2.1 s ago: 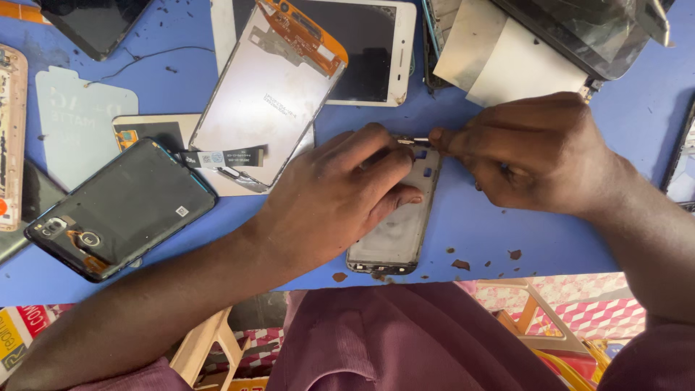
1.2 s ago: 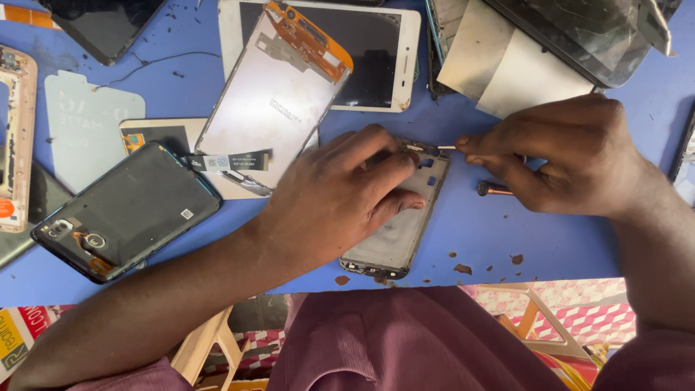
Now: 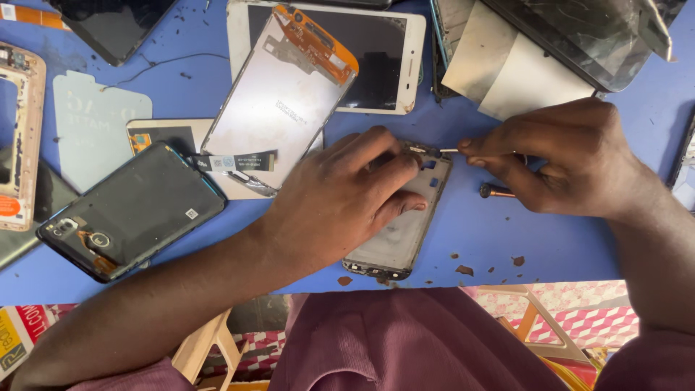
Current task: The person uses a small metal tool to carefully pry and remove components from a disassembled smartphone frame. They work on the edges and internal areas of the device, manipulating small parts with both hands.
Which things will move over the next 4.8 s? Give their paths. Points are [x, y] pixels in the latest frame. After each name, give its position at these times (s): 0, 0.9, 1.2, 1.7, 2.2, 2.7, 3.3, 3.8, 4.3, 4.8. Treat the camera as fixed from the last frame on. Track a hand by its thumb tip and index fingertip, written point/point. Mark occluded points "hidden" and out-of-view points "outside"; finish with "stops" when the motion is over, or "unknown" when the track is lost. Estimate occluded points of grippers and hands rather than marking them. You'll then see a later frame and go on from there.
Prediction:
thin metal pry tool: [478, 152] [464, 152] [475, 153] stops
right hand: [482, 155]/[484, 156] [468, 152]/[465, 159] [478, 153]/[482, 162] [476, 152]/[471, 159] [475, 154]/[474, 160] [473, 159]/[461, 140] [474, 160]/[457, 154] [467, 156]/[458, 147] [468, 158]/[458, 152] [465, 153]/[453, 144]

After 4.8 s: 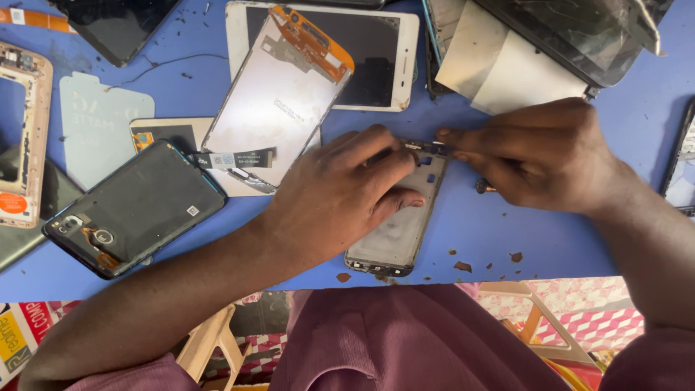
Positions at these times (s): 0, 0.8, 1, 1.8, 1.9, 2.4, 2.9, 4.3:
thin metal pry tool: [470, 148] [472, 146] [466, 150] [465, 150] [463, 149] [463, 151] [444, 151] [447, 153]
right hand: [460, 149]/[448, 140] [458, 148]/[450, 141] [460, 153]/[452, 149] [455, 154]/[443, 142] [457, 152]/[443, 143] [451, 156]/[445, 147] [458, 149]/[432, 141] [444, 154]/[429, 140]

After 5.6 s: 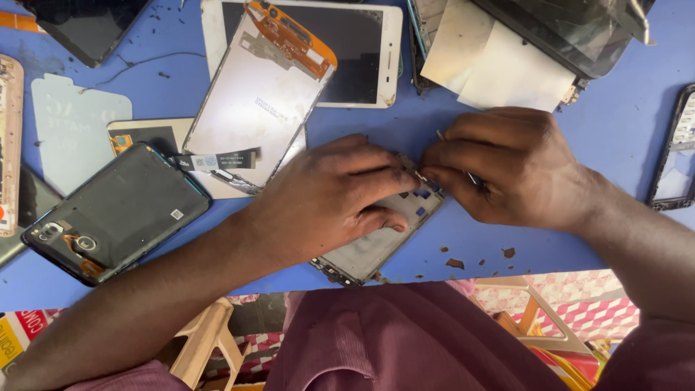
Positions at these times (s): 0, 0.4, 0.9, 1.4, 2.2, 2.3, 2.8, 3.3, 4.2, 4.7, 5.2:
gray smartphone frame: [379, 217] [379, 217] [377, 217] [379, 216] [374, 215] [376, 215] [376, 207] [367, 195] [365, 189] stops
thin metal pry tool: [459, 159] [456, 147] [456, 157] [458, 144] [446, 156] [450, 151] [478, 133] [461, 146] [464, 162] stops
left hand: [401, 236]/[413, 186] [399, 236]/[410, 187] [397, 234]/[411, 188] [399, 235]/[409, 189] [396, 235]/[405, 189] [397, 234]/[407, 190] [392, 224]/[406, 178] [385, 196]/[406, 175] [373, 209]/[410, 173] [398, 230]/[407, 178] [397, 230]/[409, 180]
right hand: [433, 173]/[434, 162] [439, 165]/[443, 154] [432, 174]/[432, 164] [437, 161]/[445, 147] [421, 176]/[431, 157] [431, 168]/[439, 155] [485, 140]/[441, 139] [458, 151]/[440, 137] [462, 155]/[444, 151] [457, 150]/[442, 149] [459, 155]/[448, 159]

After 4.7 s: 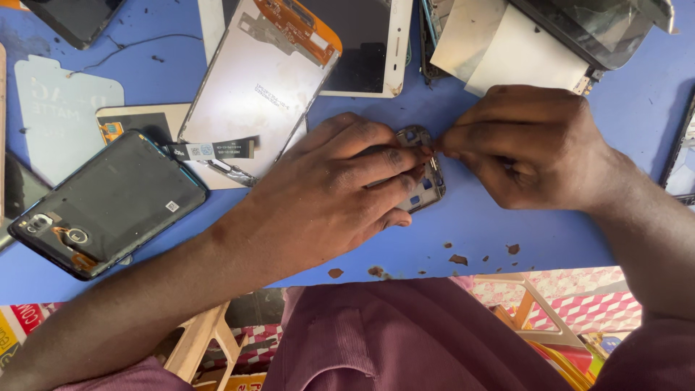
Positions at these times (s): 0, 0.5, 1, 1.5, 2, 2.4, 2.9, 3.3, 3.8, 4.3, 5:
left hand: [403, 228]/[412, 174] [401, 229]/[414, 176] [399, 228]/[412, 176] [400, 228]/[411, 179] [402, 228]/[413, 182] [402, 223]/[407, 179] stops
right hand: [464, 144]/[449, 142] [466, 149]/[456, 154] [463, 157]/[454, 158] [459, 150]/[451, 144] [456, 153]/[449, 154] [462, 146]/[457, 146] [464, 152]/[461, 155] [464, 148]/[461, 148] [472, 143]/[462, 149] [466, 141]/[467, 151] [458, 142]/[456, 146]

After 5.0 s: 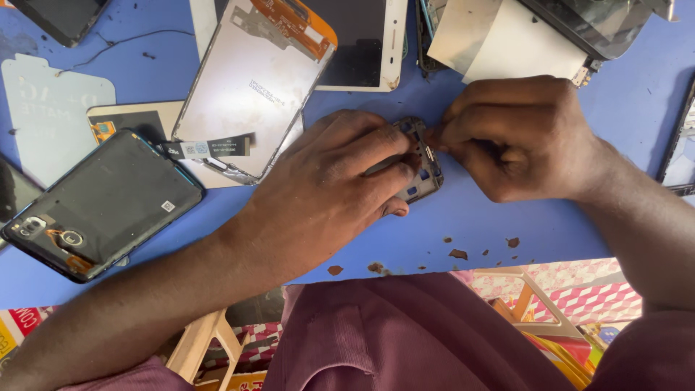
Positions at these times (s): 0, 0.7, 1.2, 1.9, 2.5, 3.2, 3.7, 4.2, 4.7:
thin metal pry tool: [465, 140] [465, 132] [465, 137] [469, 148] [469, 143] [476, 158] [472, 138] [469, 150] [471, 151]
left hand: [402, 219]/[400, 179] [405, 221]/[399, 185] [400, 223]/[400, 181] [402, 217]/[400, 177] [404, 215]/[400, 178] [401, 213]/[398, 174] [403, 212]/[405, 158] stops
right hand: [455, 137]/[453, 141] [459, 125]/[455, 132] [453, 135]/[451, 137] [457, 148]/[457, 148] [455, 145]/[454, 145] [458, 163]/[458, 164] [458, 148]/[455, 137] [456, 148]/[456, 147] [458, 151]/[454, 153]

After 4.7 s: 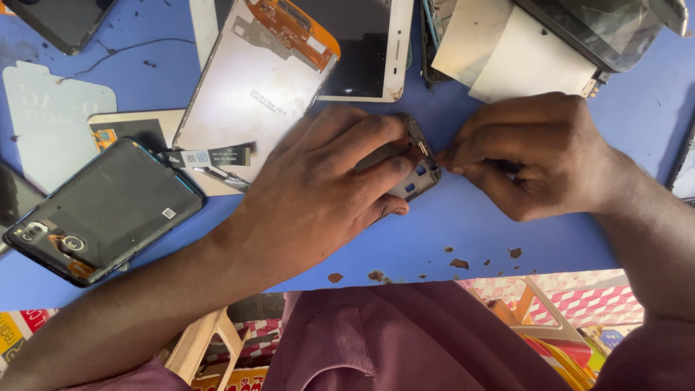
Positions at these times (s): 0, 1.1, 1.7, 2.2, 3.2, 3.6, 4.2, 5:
gray smartphone frame: [368, 182] [368, 185] [368, 187] [368, 190] [370, 185] [369, 183] [384, 219] [395, 228]
thin metal pry tool: [474, 160] [467, 150] [465, 148] [465, 147] [478, 148] [475, 166] [459, 162] [456, 161]
left hand: [402, 220]/[407, 166] [402, 220]/[402, 172] [405, 219]/[406, 169] [400, 224]/[410, 171] [405, 219]/[403, 169] [400, 215]/[402, 152] [408, 201]/[374, 154] [411, 203]/[384, 169]
right hand: [460, 159]/[455, 162] [457, 145]/[453, 151] [459, 147]/[452, 150] [459, 147]/[454, 149] [465, 152]/[460, 151] [455, 167]/[456, 162] [449, 154]/[438, 152] [442, 154]/[445, 154]

